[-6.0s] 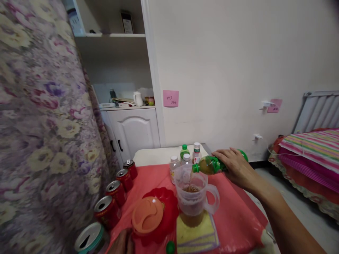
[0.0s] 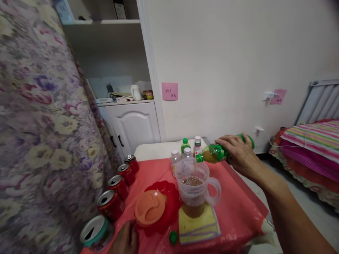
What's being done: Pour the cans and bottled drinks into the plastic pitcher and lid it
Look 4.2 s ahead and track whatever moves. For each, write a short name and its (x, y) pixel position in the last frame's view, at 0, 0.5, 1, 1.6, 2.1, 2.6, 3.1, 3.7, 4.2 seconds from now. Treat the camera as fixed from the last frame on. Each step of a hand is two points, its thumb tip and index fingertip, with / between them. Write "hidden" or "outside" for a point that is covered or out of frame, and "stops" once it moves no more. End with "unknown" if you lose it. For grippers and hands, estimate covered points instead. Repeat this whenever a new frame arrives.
green tea bottle: (225, 150) (224, 150) (225, 150) (224, 154) (225, 152) (228, 147) (232, 144) (230, 149) (224, 153)
right hand: (232, 152)/(215, 143) (232, 152)/(215, 143) (232, 153)/(215, 143) (231, 156)/(215, 146) (234, 154)/(215, 145) (239, 150)/(218, 140) (243, 147)/(220, 137) (239, 150)/(217, 143) (229, 155)/(210, 149)

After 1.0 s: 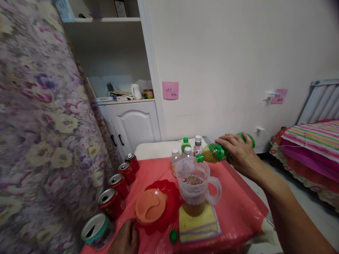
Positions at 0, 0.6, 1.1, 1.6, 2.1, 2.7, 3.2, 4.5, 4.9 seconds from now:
green tea bottle: (225, 149) (225, 153) (226, 151) (229, 146) (233, 143) (231, 148) (224, 152) (210, 154) (216, 155)
right hand: (233, 152)/(215, 142) (232, 155)/(215, 146) (235, 153)/(216, 144) (239, 149)/(218, 139) (243, 146)/(221, 136) (240, 149)/(218, 142) (230, 154)/(210, 148) (206, 154)/(197, 152) (216, 154)/(203, 151)

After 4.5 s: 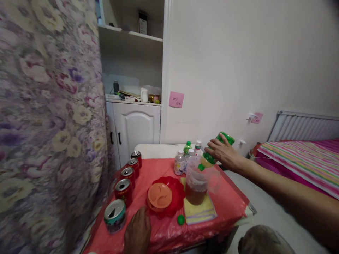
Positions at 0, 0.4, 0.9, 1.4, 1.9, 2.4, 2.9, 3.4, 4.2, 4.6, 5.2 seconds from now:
green tea bottle: (217, 151) (220, 152) (229, 151) (230, 154) (216, 216) (211, 217) (207, 227) (205, 229) (206, 235) (204, 236) (203, 234)
green bottle cap: (181, 220) (181, 220) (181, 220) (181, 220) (183, 220) (182, 222) (182, 217) (187, 216) (186, 223) (187, 223) (186, 218)
left hand: (143, 215)/(144, 209) (141, 216)/(143, 209) (144, 225)/(147, 219) (175, 237)/(177, 223) (177, 228)/(179, 215) (180, 227)/(182, 218) (185, 222)/(185, 211) (190, 223)/(186, 212) (191, 233)/(191, 223) (192, 224)/(193, 216) (188, 222)/(187, 210)
right hand: (214, 151)/(206, 149) (220, 151)/(210, 149) (231, 154)/(218, 148) (234, 157)/(224, 148) (226, 239)/(203, 200) (219, 236)/(200, 203) outside/(195, 220) outside/(195, 222) outside/(192, 231) outside/(190, 233) outside/(191, 227)

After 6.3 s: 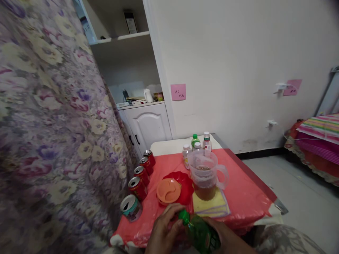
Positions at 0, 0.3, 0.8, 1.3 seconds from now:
left hand: (182, 218)/(186, 209) (184, 218)/(185, 211) (187, 220)/(187, 217) (184, 222)/(185, 212)
right hand: outside/(190, 223) outside/(190, 224) (198, 251)/(185, 235) outside/(189, 226)

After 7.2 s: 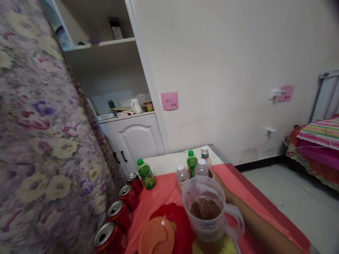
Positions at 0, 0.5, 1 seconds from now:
small clear bottle with white cap: (203, 174) (235, 186) (244, 203)
right hand: (201, 179)/(202, 169) (234, 192)/(234, 177) (245, 213)/(242, 193)

